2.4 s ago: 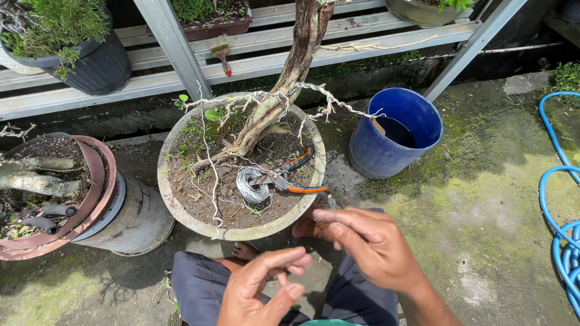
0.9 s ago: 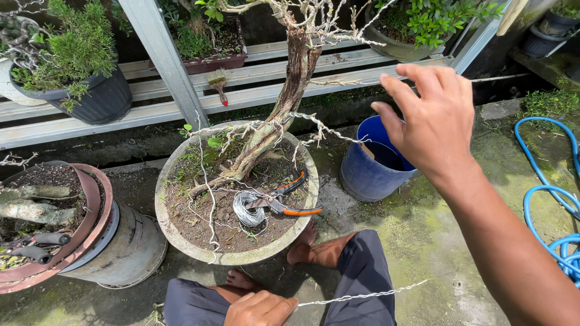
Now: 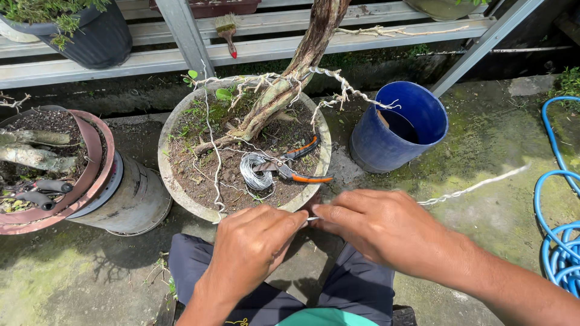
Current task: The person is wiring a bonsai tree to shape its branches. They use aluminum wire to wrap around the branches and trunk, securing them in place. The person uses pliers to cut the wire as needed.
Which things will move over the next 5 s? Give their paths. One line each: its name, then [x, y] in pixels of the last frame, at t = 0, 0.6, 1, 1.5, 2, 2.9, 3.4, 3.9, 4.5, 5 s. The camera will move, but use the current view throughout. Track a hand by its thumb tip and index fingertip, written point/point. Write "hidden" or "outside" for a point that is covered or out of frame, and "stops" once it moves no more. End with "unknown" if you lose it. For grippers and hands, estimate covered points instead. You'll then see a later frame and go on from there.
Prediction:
length of twisted aluminum wire: [424, 203] [365, 190] [356, 188] [337, 203] [315, 215] [335, 244] [314, 218] [438, 85] [350, 31] [331, 32]
left hand: [298, 227]/[305, 216] [273, 182]/[278, 184] [280, 201]/[283, 197] [296, 207]/[303, 196] [300, 211]/[303, 204] [301, 217]/[296, 214] [285, 205]/[283, 206] [232, 99]/[233, 92] [315, 17]/[293, 12] [323, 33]/[316, 40]
right hand: [325, 229]/[316, 210] [385, 201]/[369, 191] [404, 199]/[390, 186] [370, 217]/[354, 197] [322, 224]/[312, 216] [320, 232]/[307, 231] [336, 231]/[317, 219] [456, 98]/[448, 95] [367, 30]/[359, 29] [349, 28]/[340, 25]

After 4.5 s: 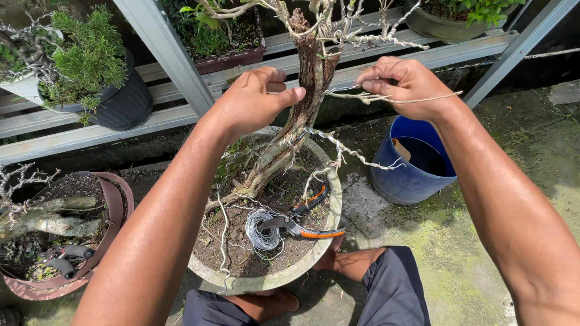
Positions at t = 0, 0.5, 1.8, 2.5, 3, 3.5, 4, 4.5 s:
length of twisted aluminum wire: [346, 89] [325, 94] [326, 93] [356, 112] [408, 157] [442, 76] [406, 76] [362, 86]
left hand: [303, 90]/[284, 81] [316, 98]/[309, 105] [317, 108]/[300, 67] [320, 106]/[299, 64] [319, 106]/[299, 66] [321, 105]/[302, 62] [323, 106]/[304, 78] [316, 105]/[297, 63]
right hand: [363, 86]/[356, 85] [344, 87]/[335, 84] [340, 84]/[340, 81] [343, 108]/[337, 105] [357, 143]/[350, 129] [363, 62]/[375, 76] [401, 80]/[387, 74] [383, 86]/[369, 78]

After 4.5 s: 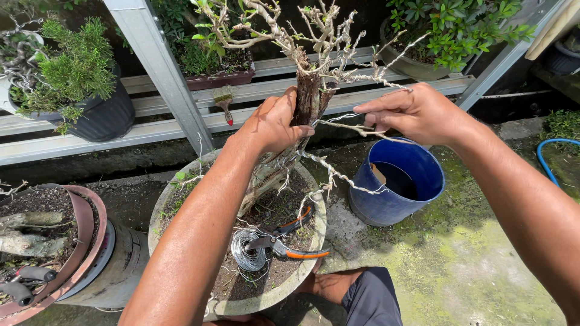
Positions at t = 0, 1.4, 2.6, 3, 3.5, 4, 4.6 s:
length of twisted aluminum wire: [352, 116] [377, 102] [344, 106] [339, 137] [361, 171] [357, 163] [379, 157]
left hand: [309, 130]/[292, 91] [308, 128]/[292, 89] [312, 128]/[294, 90] [313, 129]/[293, 89] [313, 129]/[295, 91] [302, 127]/[284, 106] [328, 130]/[333, 128]
right hand: [371, 118]/[359, 110] [357, 98]/[362, 107] [359, 104]/[350, 95] [347, 151]/[338, 144] [344, 171]/[344, 172] [350, 165]/[351, 164] [344, 155]/[346, 155]

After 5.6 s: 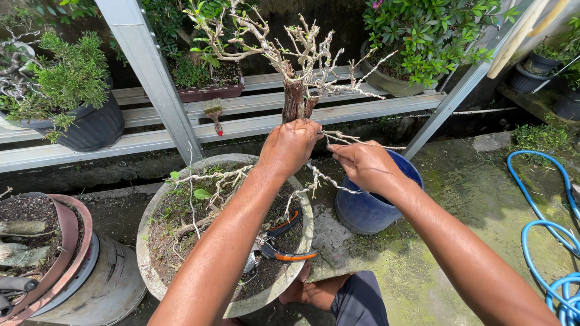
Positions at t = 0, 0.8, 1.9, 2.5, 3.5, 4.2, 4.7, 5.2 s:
length of twisted aluminum wire: [332, 145] [338, 137] [338, 154] [337, 159] [335, 158] [347, 169] [348, 169] [332, 160]
left hand: [317, 136]/[316, 136] [316, 134]/[320, 130] [317, 130]/[323, 131] [319, 129]/[320, 133] [316, 132]/[324, 129] stops
right hand: [339, 158]/[333, 155] [335, 138]/[331, 140] [346, 164]/[341, 156] [349, 170]/[344, 166] [343, 167]/[343, 164] [344, 166]/[338, 169] [351, 176]/[343, 174] [343, 175]/[335, 162]

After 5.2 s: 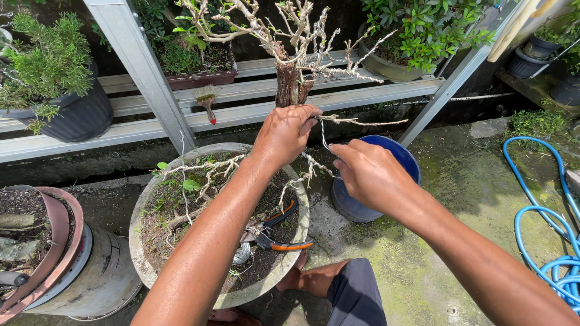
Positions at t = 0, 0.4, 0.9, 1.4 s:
length of twisted aluminum wire: [328, 148] [318, 118] [327, 123] [327, 128]
right hand: [339, 163]/[331, 150] [324, 129]/[330, 138] [349, 105]/[345, 111] [346, 105]/[333, 104]

